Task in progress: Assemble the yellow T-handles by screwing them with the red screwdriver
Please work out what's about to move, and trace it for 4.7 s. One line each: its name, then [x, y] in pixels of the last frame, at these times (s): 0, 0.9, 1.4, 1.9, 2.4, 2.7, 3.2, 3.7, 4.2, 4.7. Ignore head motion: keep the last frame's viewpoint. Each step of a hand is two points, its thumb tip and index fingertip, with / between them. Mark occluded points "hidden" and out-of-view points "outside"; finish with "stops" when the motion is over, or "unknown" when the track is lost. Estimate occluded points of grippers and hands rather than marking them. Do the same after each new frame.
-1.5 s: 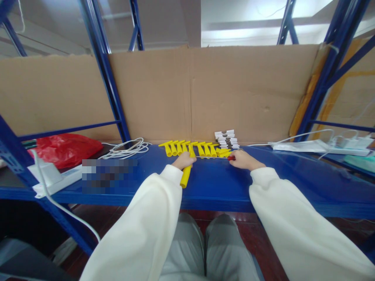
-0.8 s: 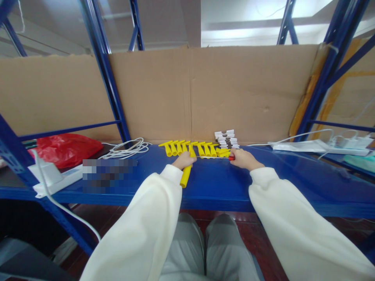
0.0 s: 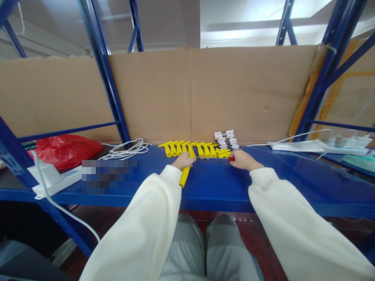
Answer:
left hand: [194, 160]/[194, 165] [194, 159]/[193, 164] [194, 160]/[194, 163] [193, 159]/[193, 163] [195, 157]/[195, 159] [198, 158]/[198, 161] [202, 161]/[202, 162] stops
right hand: [231, 161]/[230, 161] [231, 161]/[229, 161] [231, 161]/[229, 161] [235, 161]/[231, 159] [228, 166]/[224, 165] [217, 161]/[216, 159] [207, 155]/[206, 156] [208, 156]/[207, 158] [210, 156]/[208, 158] [232, 147]/[230, 148]

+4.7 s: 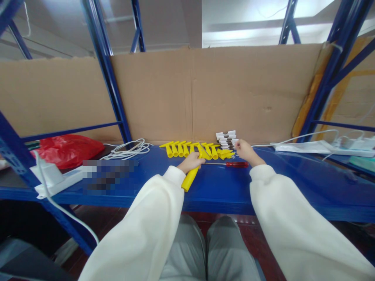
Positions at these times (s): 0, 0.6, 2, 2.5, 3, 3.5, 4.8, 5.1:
yellow T-handle: [192, 173] [192, 173] [199, 167] [225, 160] [224, 158] [195, 159] [188, 169] [188, 170]
left hand: [203, 162]/[201, 164] [203, 162]/[202, 164] [210, 153]/[209, 155] [232, 151]/[233, 152] [232, 148]/[231, 149] [203, 149]/[205, 149] [195, 158]/[190, 152] [194, 159]/[190, 152]
right hand: [234, 147]/[231, 149] [239, 155]/[239, 156] [230, 147]/[227, 149] [242, 147]/[238, 148] [240, 150]/[236, 150] [230, 158]/[228, 161] [227, 165]/[230, 166] [232, 164]/[232, 162]

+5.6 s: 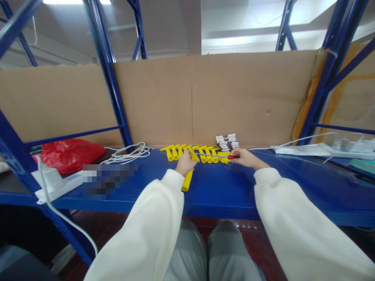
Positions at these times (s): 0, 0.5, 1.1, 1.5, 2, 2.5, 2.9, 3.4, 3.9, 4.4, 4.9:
right hand: [227, 161]/[232, 157] [226, 160]/[232, 156] [228, 160]/[232, 157] [233, 157]/[232, 156] stops

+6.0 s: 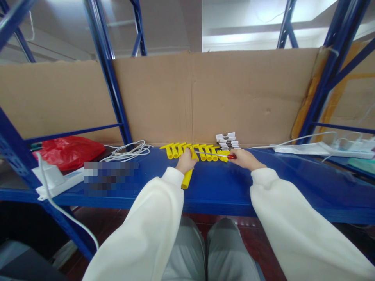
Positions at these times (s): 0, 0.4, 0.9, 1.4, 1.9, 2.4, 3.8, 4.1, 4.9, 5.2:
left hand: [195, 160]/[193, 155] [194, 159]/[193, 154] [195, 159]/[193, 155] [196, 159]/[194, 155] [195, 159]/[194, 154] [196, 159]/[195, 154] [197, 159]/[196, 153] [197, 158]/[195, 152] [202, 157]/[201, 151] [206, 158]/[207, 153]
right hand: [230, 158]/[230, 158] [231, 157]/[229, 158] [231, 158]/[230, 159] [231, 159]/[231, 161] [231, 159]/[230, 159] [233, 153]/[232, 154] [236, 157]/[233, 157] [238, 161]/[233, 162] [219, 153]/[215, 153] [209, 152]/[208, 153]

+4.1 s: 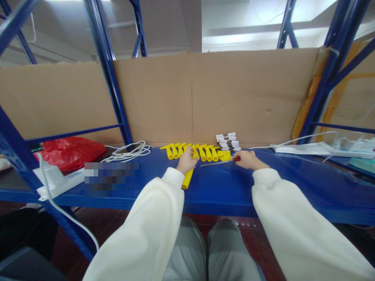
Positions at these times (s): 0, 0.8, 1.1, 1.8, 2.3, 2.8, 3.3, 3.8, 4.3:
left hand: [197, 158]/[195, 153] [203, 157]/[201, 151] [207, 158]/[207, 153] [207, 160]/[209, 153] [208, 160]/[210, 154] [206, 159]/[205, 153] stops
right hand: [238, 161]/[234, 162] [219, 153]/[215, 153] [209, 152]/[208, 153] [211, 152]/[209, 155] [212, 153]/[211, 157] [226, 148]/[226, 150] [237, 152]/[238, 154] [238, 154]/[238, 157] [238, 156]/[239, 159]

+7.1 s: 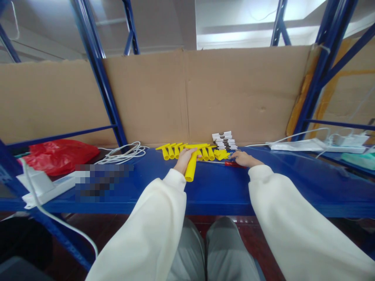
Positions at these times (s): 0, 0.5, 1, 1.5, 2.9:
left hand: [198, 147]/[197, 147] [197, 148]/[197, 147] [198, 148]/[197, 148] [202, 150]/[199, 148] [208, 155]/[205, 150]

